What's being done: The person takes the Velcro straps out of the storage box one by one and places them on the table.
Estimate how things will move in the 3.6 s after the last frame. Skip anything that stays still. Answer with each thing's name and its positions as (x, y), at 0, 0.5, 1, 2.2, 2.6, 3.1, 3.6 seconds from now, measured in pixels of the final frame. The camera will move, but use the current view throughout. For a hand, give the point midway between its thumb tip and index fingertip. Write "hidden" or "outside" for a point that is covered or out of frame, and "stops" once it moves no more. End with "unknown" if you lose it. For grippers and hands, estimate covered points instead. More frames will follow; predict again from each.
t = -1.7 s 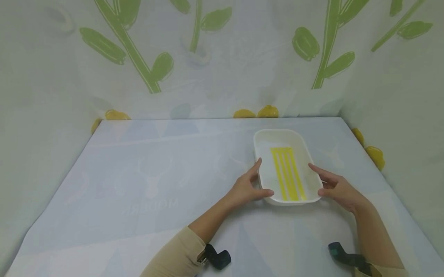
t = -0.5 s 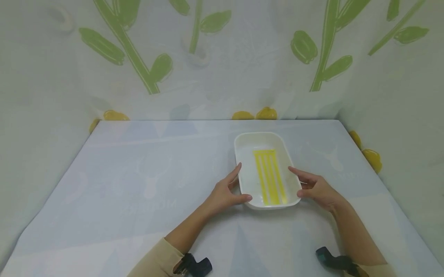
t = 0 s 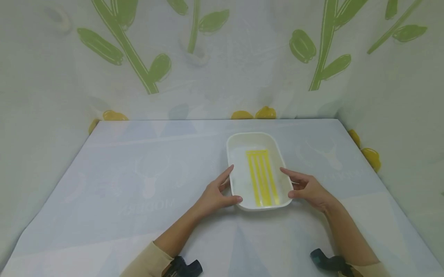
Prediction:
white plastic storage box: (259, 172) (251, 173) (241, 175) (238, 176) stops
yellow Velcro strap: (253, 178) (246, 180) (237, 182) (234, 183) stops
yellow Velcro strap: (259, 178) (251, 180) (243, 181) (240, 183) stops
yellow Velcro strap: (271, 178) (263, 179) (255, 181) (251, 182) stops
left hand: (236, 182) (226, 185) (217, 186) (206, 176) (210, 156) (227, 132) (244, 143)
right hand: (281, 182) (273, 184) (264, 187) stops

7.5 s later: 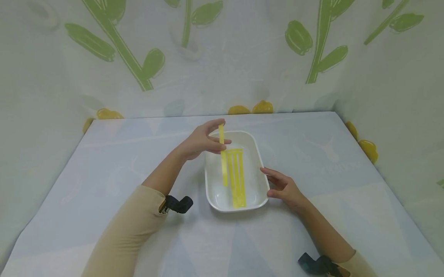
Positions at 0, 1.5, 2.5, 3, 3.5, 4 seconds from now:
yellow Velcro strap: (223, 155) (191, 179) stops
left hand: (225, 133) (192, 159) (191, 165) (191, 162) (197, 140) (222, 132)

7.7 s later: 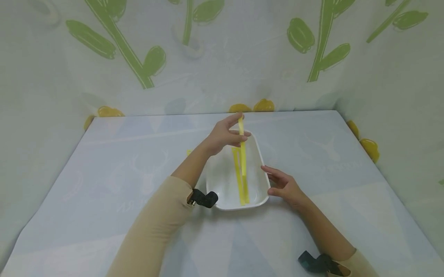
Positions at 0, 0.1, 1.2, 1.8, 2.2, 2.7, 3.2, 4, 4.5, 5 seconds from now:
yellow Velcro strap: (243, 147) (240, 143) (191, 164) (178, 180) (176, 181) (175, 183) (176, 182) (183, 181) stops
left hand: (245, 126) (241, 125) (193, 138) (181, 157) (178, 160) (177, 164) (177, 165) (182, 163) (188, 151) (203, 138)

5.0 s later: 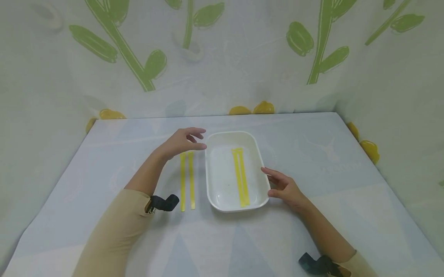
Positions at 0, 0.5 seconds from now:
left hand: (204, 140) (223, 139)

